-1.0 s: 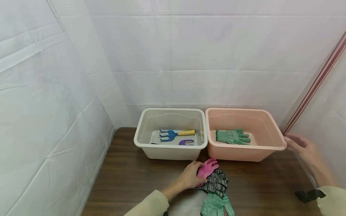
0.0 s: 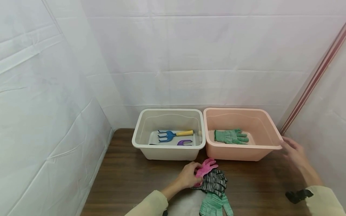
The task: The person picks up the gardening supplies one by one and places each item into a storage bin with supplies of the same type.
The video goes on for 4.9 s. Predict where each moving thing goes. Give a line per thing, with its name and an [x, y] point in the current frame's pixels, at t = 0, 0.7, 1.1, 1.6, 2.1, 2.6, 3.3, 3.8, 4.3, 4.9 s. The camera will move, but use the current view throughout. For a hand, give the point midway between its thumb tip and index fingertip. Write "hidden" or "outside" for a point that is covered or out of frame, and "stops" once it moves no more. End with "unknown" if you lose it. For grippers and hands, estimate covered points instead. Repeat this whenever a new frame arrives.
pink glove: [205, 170] [205, 170] [204, 170] [204, 170] [203, 169] [204, 170] [207, 170] [211, 168] [213, 160] [216, 154]
left hand: [198, 170] [198, 169] [197, 169] [196, 169] [196, 166] [197, 167] [201, 166] [205, 164] [207, 157] [209, 151]

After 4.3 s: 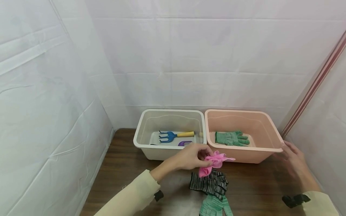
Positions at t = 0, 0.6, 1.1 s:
pink glove: [214, 161] [217, 156] [218, 148]
left hand: [208, 158] [210, 152] [211, 147]

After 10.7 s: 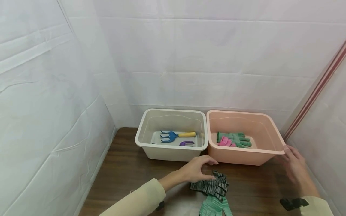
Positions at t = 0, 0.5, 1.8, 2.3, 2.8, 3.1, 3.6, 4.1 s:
black and gray striped glove: [211, 184] [212, 183] [213, 184] [214, 183] [214, 182] [214, 181] [213, 178] [213, 173]
left hand: [211, 167] [208, 174] [206, 179] [206, 178] [205, 177] [204, 175] [203, 171] [204, 167]

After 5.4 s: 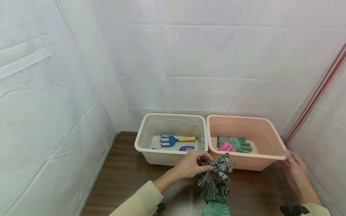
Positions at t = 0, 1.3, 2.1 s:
black and gray striped glove: [217, 166] [219, 153] hidden
left hand: [208, 162] [210, 149] unknown

